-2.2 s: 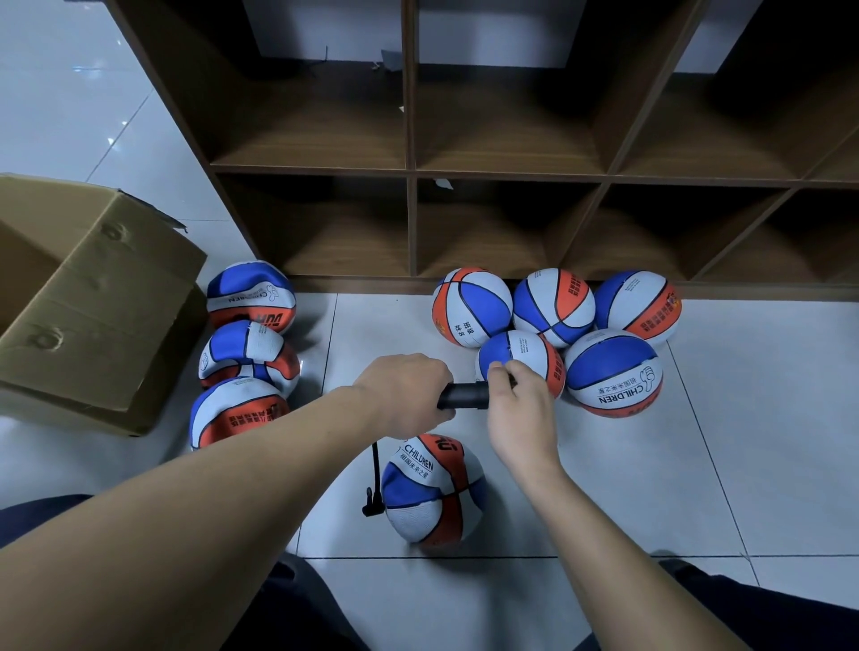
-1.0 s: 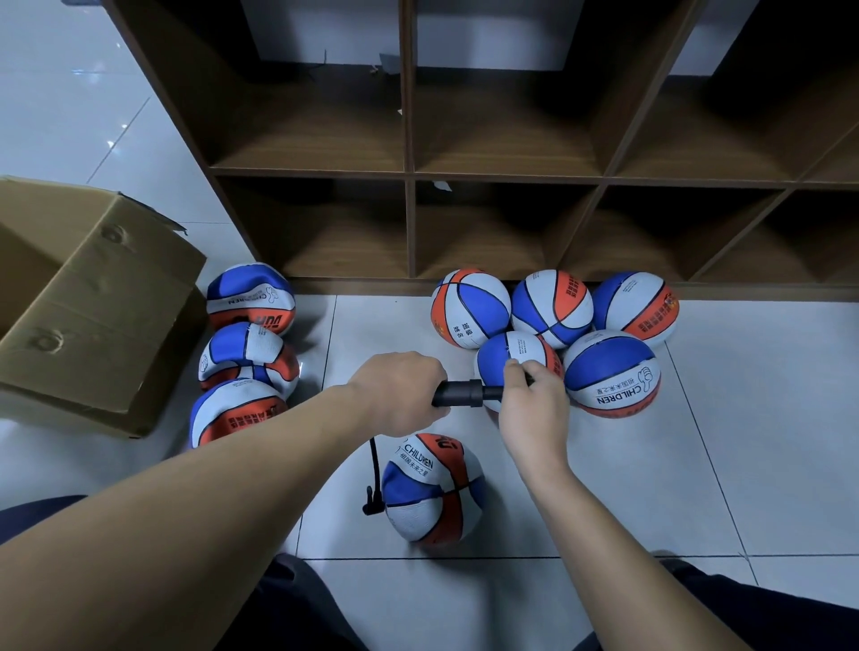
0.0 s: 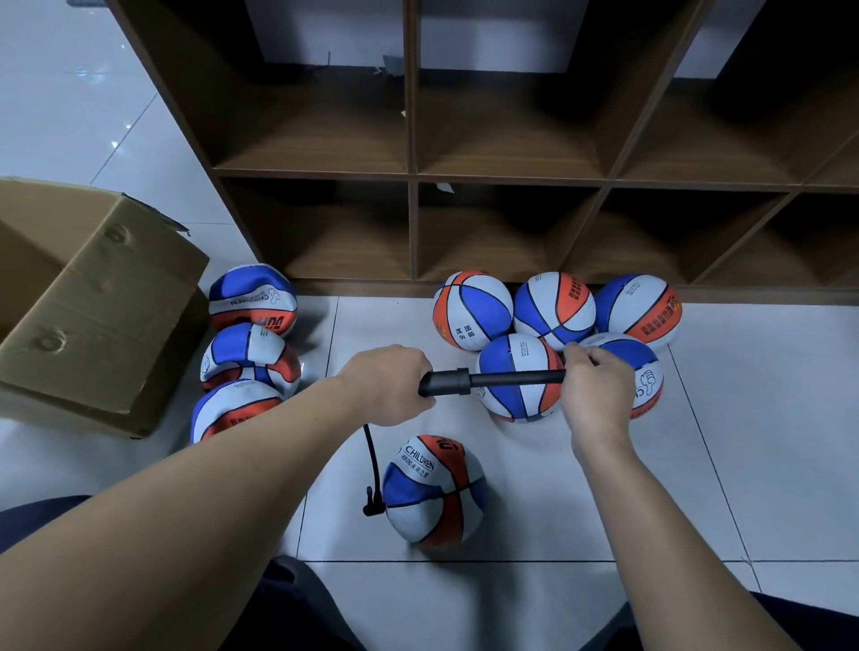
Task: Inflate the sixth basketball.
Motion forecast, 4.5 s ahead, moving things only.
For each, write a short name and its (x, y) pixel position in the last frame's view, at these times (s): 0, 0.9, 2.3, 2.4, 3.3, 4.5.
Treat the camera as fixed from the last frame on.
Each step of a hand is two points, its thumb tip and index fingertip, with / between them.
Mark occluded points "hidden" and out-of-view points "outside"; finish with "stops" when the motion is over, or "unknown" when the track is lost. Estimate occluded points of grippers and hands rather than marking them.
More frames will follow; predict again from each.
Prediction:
black hand pump with hose: (451, 383) (453, 402) (448, 393) (451, 396) (446, 393) (453, 408)
left hand: (429, 393)/(412, 394) (447, 408)/(428, 407) (436, 396)/(420, 397) (440, 398)/(425, 400) (425, 400)/(412, 399) (447, 411)/(431, 408)
right hand: (572, 350)/(564, 374) (498, 376)/(498, 405) (522, 376)/(527, 400) (516, 376)/(519, 402) (539, 377)/(550, 396) (501, 385)/(498, 411)

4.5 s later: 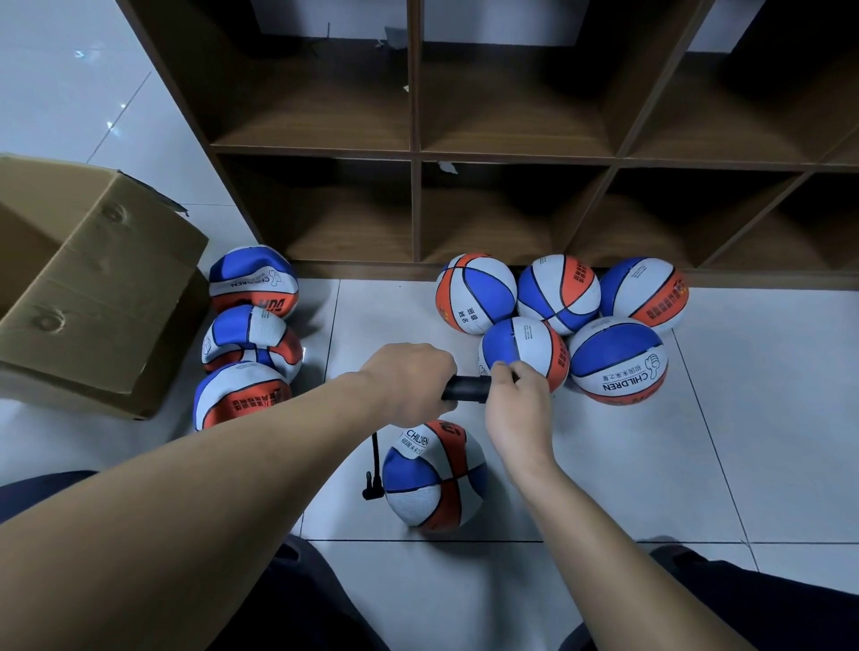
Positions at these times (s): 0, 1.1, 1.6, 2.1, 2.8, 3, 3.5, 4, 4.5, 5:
black hand pump with hose: (456, 389) (453, 377) (457, 385) (457, 382) (445, 372) (449, 374) (456, 380) (447, 370) (450, 374) (458, 381)
left hand: (450, 392)/(434, 390) (436, 383)/(420, 379) (454, 395)/(433, 389) (454, 392)/(436, 387) (427, 378)/(412, 376) (438, 381)/(419, 379) (453, 391)/(433, 387) (429, 386)/(408, 382) (440, 379)/(421, 378) (454, 389)/(434, 387)
right hand: (504, 367)/(502, 393) (549, 365)/(556, 384) (506, 366)/(506, 389) (503, 361)/(509, 385) (538, 364)/(549, 380) (527, 360)/(535, 380) (501, 355)/(500, 384) (568, 351)/(573, 372) (535, 355)/(536, 380) (503, 352)/(501, 382)

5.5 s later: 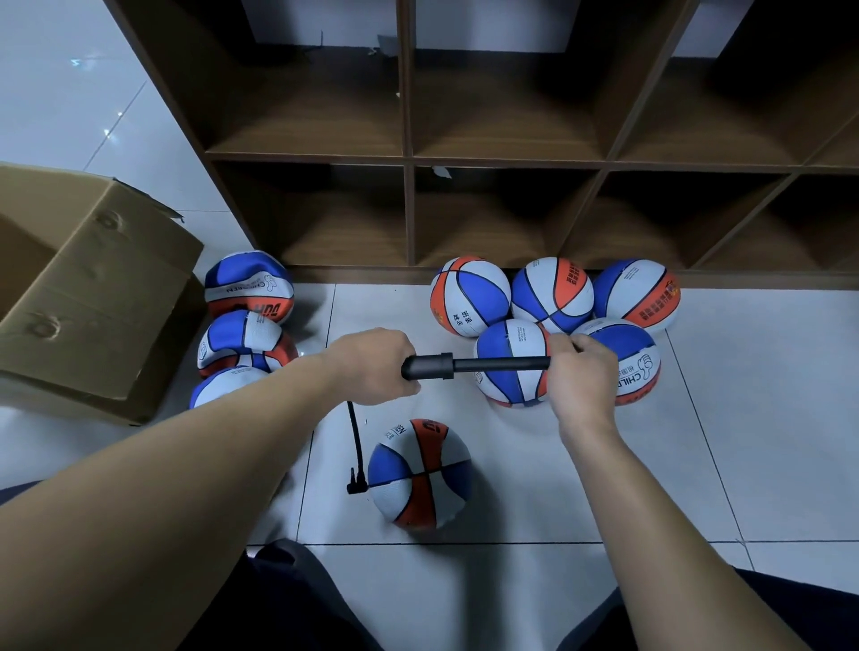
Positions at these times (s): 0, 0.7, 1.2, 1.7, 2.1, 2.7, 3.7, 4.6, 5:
black hand pump with hose: (435, 366) (450, 385) (449, 378) (442, 373) (450, 383) (450, 382) (449, 379) (438, 373) (439, 374)
blue, white and orange basketball: (420, 474) (417, 470) (418, 471) (417, 462) (416, 464) (414, 470) (415, 463) (412, 467) (414, 458)
left hand: (415, 380)/(395, 379) (454, 396)/(424, 393) (443, 392)/(419, 388) (428, 382)/(405, 381) (440, 389)/(417, 388) (449, 395)/(428, 392) (441, 386)/(417, 387) (422, 391)/(395, 387) (428, 383)/(405, 380)
right hand: (557, 339)/(545, 355) (501, 363)/(498, 390) (498, 352)/(498, 379) (551, 355)/(546, 376) (509, 365)/(507, 391) (495, 357)/(498, 384) (520, 357)/(517, 381) (551, 353)/(549, 371) (546, 357)/(551, 379)

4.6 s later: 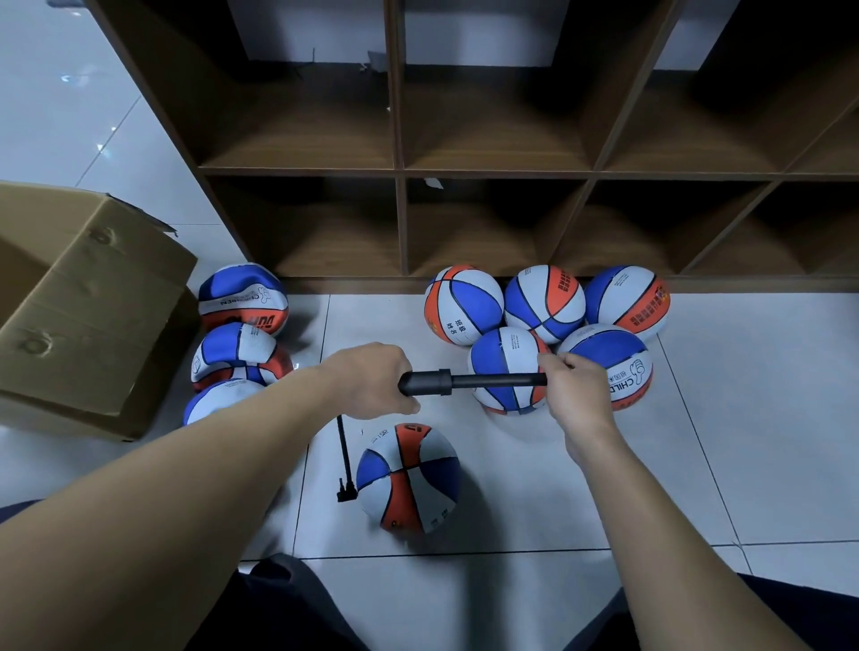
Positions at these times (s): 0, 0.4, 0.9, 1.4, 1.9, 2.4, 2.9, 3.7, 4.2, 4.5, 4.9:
blue, white and orange basketball: (408, 478) (410, 468) (410, 472) (407, 475) (406, 467) (407, 463) (409, 473) (406, 450) stops
left hand: (417, 401)/(390, 397) (423, 392)/(400, 390) (440, 399)/(412, 397) (442, 405)/(418, 401) (414, 390)/(390, 387) (428, 391)/(405, 389) (442, 403)/(417, 399) (418, 379)/(399, 377) (436, 389)/(414, 388) (437, 387)/(416, 388) (416, 383)/(393, 379)
right hand: (544, 360)/(542, 378) (539, 364)/(544, 386) (499, 372)/(501, 395) (481, 366)/(480, 390) (539, 362)/(543, 379) (504, 360)/(508, 384) (481, 360)/(484, 392) (522, 352)/(519, 376) (484, 365)/(483, 396) (500, 350)/(501, 382) (545, 347)/(532, 364)

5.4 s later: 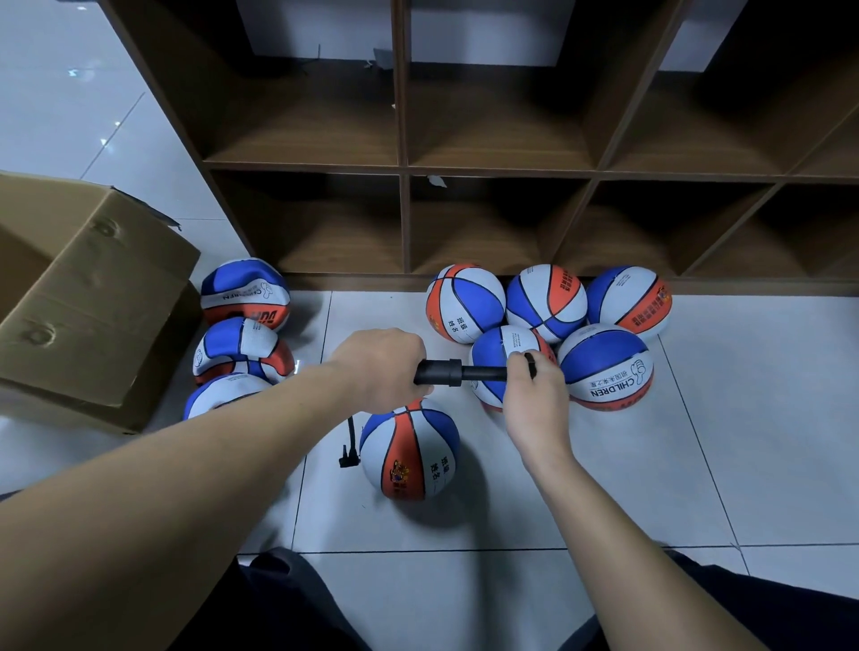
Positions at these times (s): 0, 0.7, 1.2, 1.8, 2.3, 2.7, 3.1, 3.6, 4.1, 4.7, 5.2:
left hand: (426, 380)/(407, 377) (443, 387)/(421, 386) (408, 378)/(391, 373) (428, 383)/(408, 380) (440, 394)/(416, 390) (422, 389)/(397, 383) (421, 382)/(399, 377) (435, 387)/(413, 384) (444, 394)/(419, 390) (418, 388)/(398, 382) (431, 380)/(412, 378)
right hand: (517, 357)/(515, 381) (496, 354)/(497, 384) (543, 346)/(530, 369) (508, 359)/(508, 387) (484, 358)/(487, 390) (537, 344)/(530, 372) (546, 339)/(528, 357) (509, 352)/(503, 384) (490, 354)/(483, 385) (556, 345)/(553, 367) (538, 343)/(520, 359)

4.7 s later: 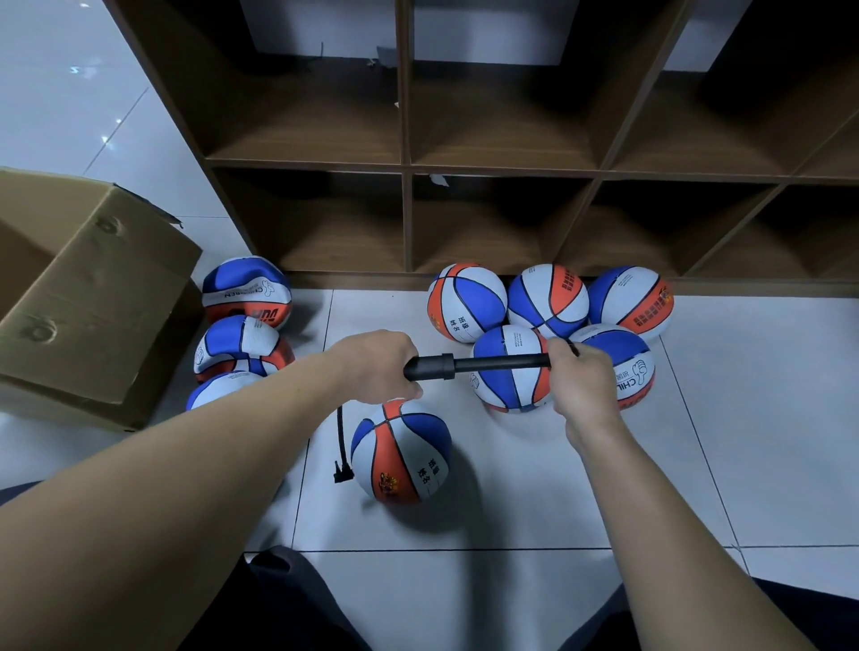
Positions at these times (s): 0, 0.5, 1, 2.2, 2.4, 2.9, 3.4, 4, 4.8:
black hand pump with hose: (436, 366) (445, 370) (448, 378) (446, 377) (448, 379) (452, 384) (454, 378) (427, 377) (401, 376)
left hand: (419, 387)/(399, 381) (433, 379)/(413, 377) (443, 387)/(423, 389) (429, 389)/(408, 387) (434, 388)/(417, 388) (448, 392)/(428, 390) (450, 391)/(427, 389) (421, 393)/(395, 391) (405, 393)/(382, 391)
right hand: (558, 344)/(555, 366) (540, 343)/(522, 358) (495, 350)/(485, 379) (561, 346)/(542, 359) (544, 350)/(526, 362) (497, 358)/(488, 384) (507, 361)/(512, 383) (531, 345)/(519, 366) (439, 338)/(435, 372)

